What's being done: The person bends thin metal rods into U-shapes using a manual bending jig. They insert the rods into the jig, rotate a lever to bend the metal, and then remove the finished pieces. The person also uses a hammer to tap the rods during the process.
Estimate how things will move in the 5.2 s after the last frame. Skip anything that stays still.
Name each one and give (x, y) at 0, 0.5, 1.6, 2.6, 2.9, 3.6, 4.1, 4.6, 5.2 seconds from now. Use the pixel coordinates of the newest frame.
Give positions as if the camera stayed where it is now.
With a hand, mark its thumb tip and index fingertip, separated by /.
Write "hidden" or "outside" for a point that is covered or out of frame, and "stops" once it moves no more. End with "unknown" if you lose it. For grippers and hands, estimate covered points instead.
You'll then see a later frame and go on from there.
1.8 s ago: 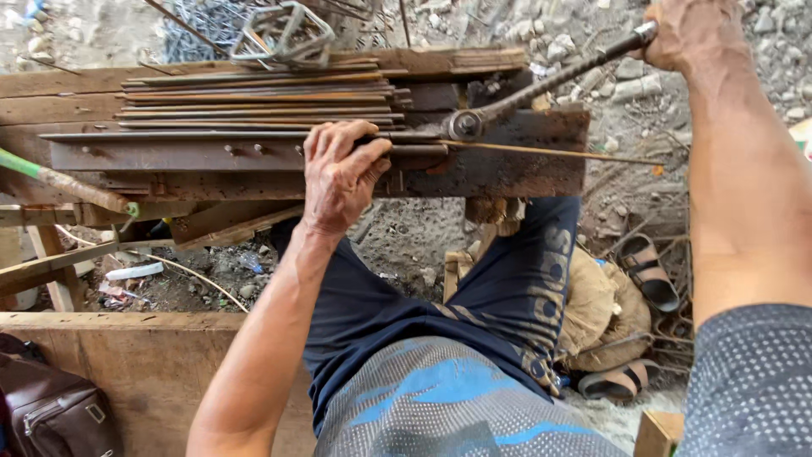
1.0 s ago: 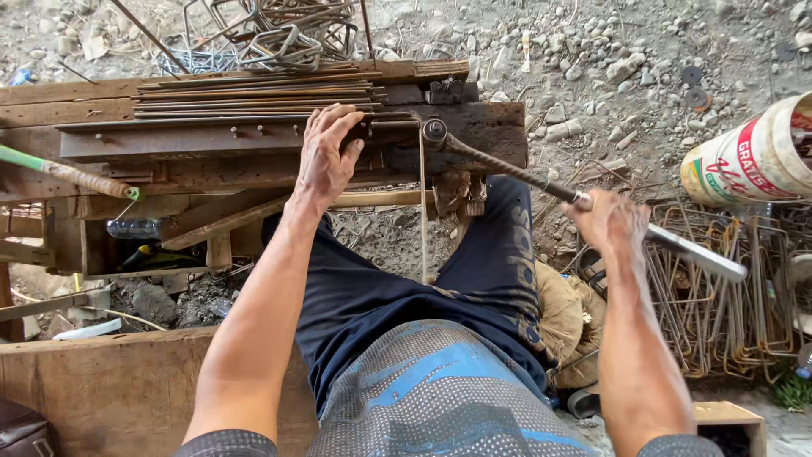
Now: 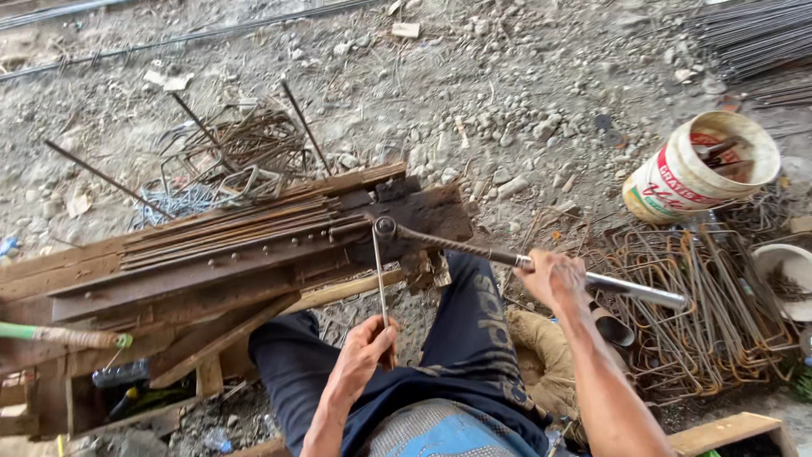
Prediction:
long metal bending lever: (523, 261) (524, 230) (399, 135) (399, 135) (399, 135) (399, 135) (429, 133) (449, 141) (491, 254)
thin metal rod: (379, 273) (374, 242) (372, 230) (358, 220) (357, 220) (367, 216) (369, 212) (368, 217) (366, 234)
left hand: (395, 328)/(398, 331) (372, 274)/(380, 271) (333, 283)/(338, 270) (346, 273)/(328, 247) (344, 267)/(327, 245) (344, 273)/(325, 229) stops
right hand: (516, 270)/(532, 275) (514, 243)/(531, 239) (434, 232)/(433, 238) (404, 209)/(406, 213) (403, 209)/(405, 210) (406, 215)/(409, 218) (460, 148)/(446, 142) (460, 163)/(486, 154) (505, 253)/(527, 264)

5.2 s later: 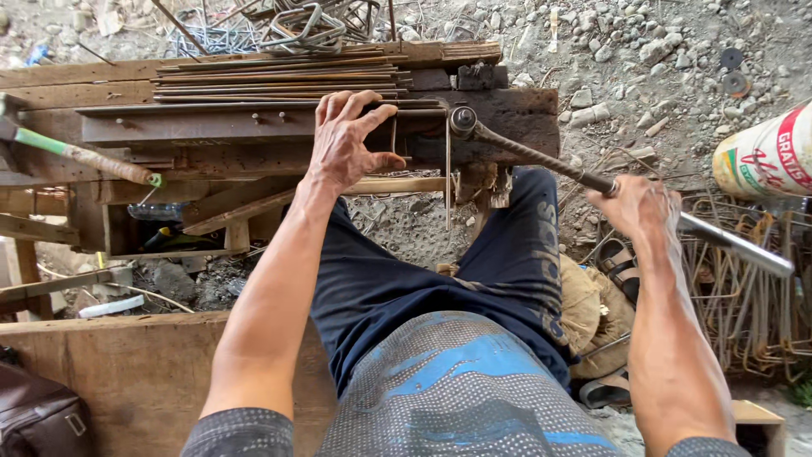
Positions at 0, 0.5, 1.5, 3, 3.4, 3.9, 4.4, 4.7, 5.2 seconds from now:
long metal bending lever: (609, 188) (616, 192) (638, 146) (573, 13) (584, 14) (638, 45) (644, 201) (645, 200) (641, 178)
thin metal rod: (447, 127) (447, 128) (427, 61) (421, 110) (420, 110) (421, 106) (424, 113) stops
left hand: (408, 165)/(394, 108) (402, 183)/(393, 152) (403, 48)/(403, 59) (430, 167)/(449, 145) (439, 165)/(440, 148) (448, 162)/(438, 167) (446, 160)/(435, 170) (446, 163)/(433, 172) (443, 170)/(434, 161)
right hand: (592, 188)/(613, 207) (583, 194)/(608, 206) (589, 167)/(613, 184) (574, 44)/(583, 58) (566, 54)/(589, 63) (614, 43)/(630, 62) (583, 207)/(605, 219) (588, 206)/(604, 216) (584, 191)/(609, 196)

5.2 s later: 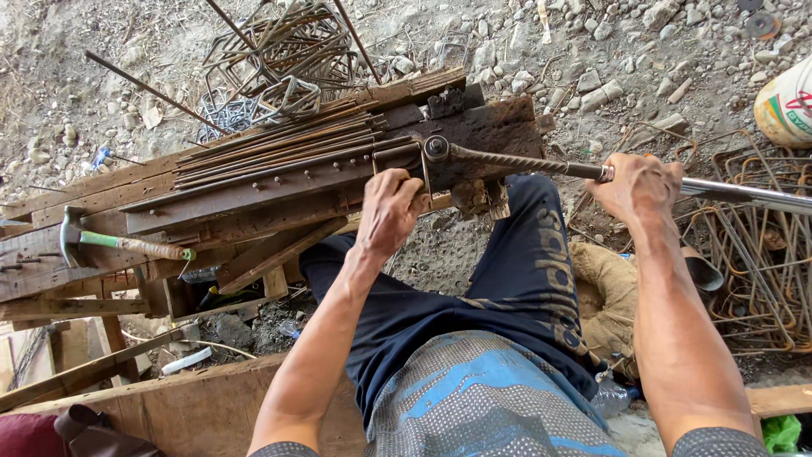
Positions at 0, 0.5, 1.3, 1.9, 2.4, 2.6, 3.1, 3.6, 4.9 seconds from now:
long metal bending lever: (605, 174) (608, 169) (607, 156) (559, 55) (536, 44) (541, 45) (597, 144) (600, 173) (599, 187)
thin metal rod: (398, 149) (380, 144) (394, 154) (399, 156) (397, 158) (397, 160) (393, 158) (394, 162) hidden
left hand: (426, 197)/(416, 190) (373, 152)/(376, 154) (425, 192)/(413, 165) (425, 196)/(420, 164) (425, 193)/(421, 165) (428, 194)/(421, 165) (424, 188)/(421, 160) (423, 185)/(423, 161) (400, 145)/(403, 151)
right hand: (582, 185)/(610, 184) (581, 177)/(610, 176) (585, 161)/(610, 162) (563, 56)/(569, 58) (533, 49)/(556, 56) (542, 50)/(554, 49) (595, 156)/(609, 168) (590, 170)/(609, 186) (589, 183)/(608, 200)

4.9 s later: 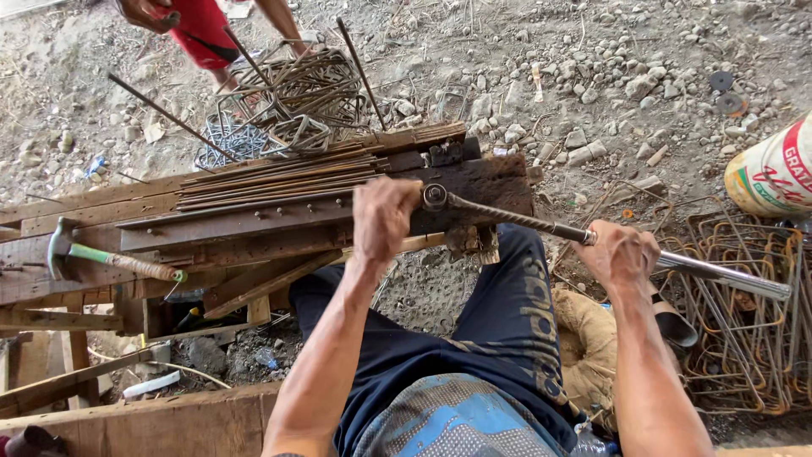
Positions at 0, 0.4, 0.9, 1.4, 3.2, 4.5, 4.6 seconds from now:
long metal bending lever: (587, 237) (591, 227) (592, 232) (587, 231) (612, 229) (487, 150) (487, 150)
thin metal rod: hidden (242, 84) (306, 132) hidden hidden hidden hidden
left hand: (408, 185)/(410, 190) (225, 95)/(226, 99) (309, 152)/(297, 128) (280, 194)/(274, 180) (244, 199)/(252, 203) (409, 342)/(416, 337) (410, 348)/(419, 337)
right hand: (578, 233)/(595, 250) (570, 228)/(596, 242) (575, 229)/(598, 243) (572, 229)/(594, 243) (593, 216)/(624, 234) (395, 255)/(403, 258) (294, 282)/(298, 279)

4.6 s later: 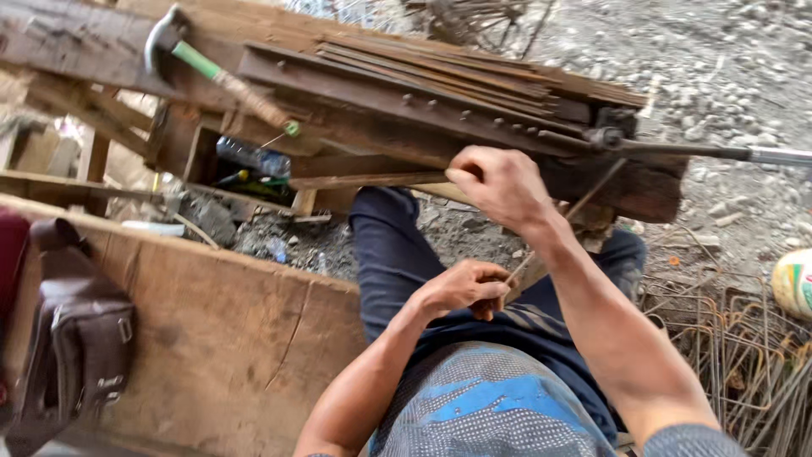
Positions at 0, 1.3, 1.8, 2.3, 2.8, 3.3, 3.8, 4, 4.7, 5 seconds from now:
thin metal rod: (561, 223) (598, 202) (595, 192) (594, 193) (611, 184) (618, 180) (603, 190) (583, 201) (577, 200) (576, 204)
green-handled claw hammer: (221, 77) (635, 272) (713, 257) (688, 224) (717, 227) (723, 230) (713, 228) (688, 224) (681, 231) (665, 232)
left hand: (509, 285)/(513, 280) (524, 257)/(523, 253) (519, 239)/(512, 241) (519, 249)/(512, 250) (545, 226)/(537, 231) (555, 226)/(548, 232) (533, 245)/(529, 250) (523, 247)/(522, 252) stops
right hand: (448, 169)/(450, 168) (616, 308)/(620, 303) (706, 283)/(680, 292) (680, 257)/(668, 264) (710, 258)/(687, 267) (704, 259)/(685, 267) (696, 244)/(682, 252) (687, 249)/(672, 259) (674, 257)/(670, 270) (652, 260)/(650, 268)

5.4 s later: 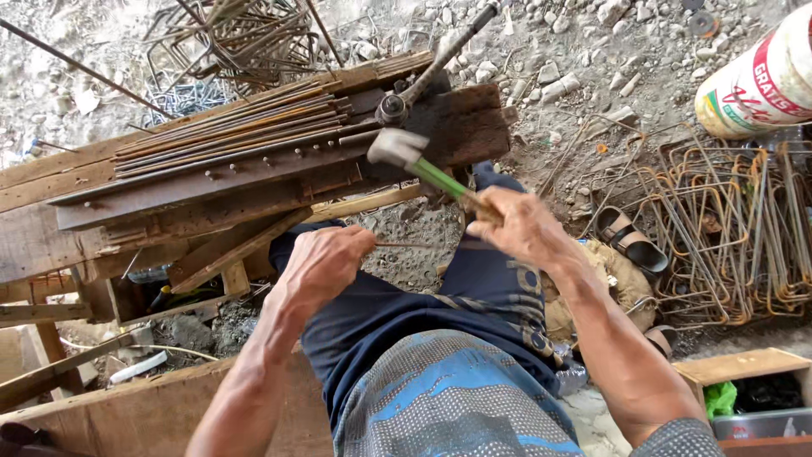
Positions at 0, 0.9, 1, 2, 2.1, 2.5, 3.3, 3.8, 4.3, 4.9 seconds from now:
thin metal rod: (400, 245) (473, 170) (446, 165) (420, 171) (418, 175) (401, 207) (381, 272) (381, 210) (384, 216) (370, 198)
green-handled claw hammer: (462, 193) (503, 139) (507, 148) (497, 155) (488, 158) (464, 160) (92, 216) (40, 234) (55, 236) (55, 236)
left hand: (361, 245)/(362, 253) (449, 260)/(456, 257) (419, 257)/(428, 255) (391, 253)/(398, 261) (390, 252)/(396, 260) (379, 284)/(388, 288) (361, 319)/(371, 314) (334, 321)/(350, 309) (332, 306)/(340, 295) (268, 245)/(279, 242)
right hand: (469, 231)/(483, 229) (464, 175)/(483, 174) (474, 175)/(489, 181) (495, 182)/(510, 192) (492, 183)/(506, 191) (476, 184)/(473, 192) (121, 218)/(110, 210) (64, 236)/(52, 230) (160, 261)/(146, 253) (469, 162)/(464, 156)

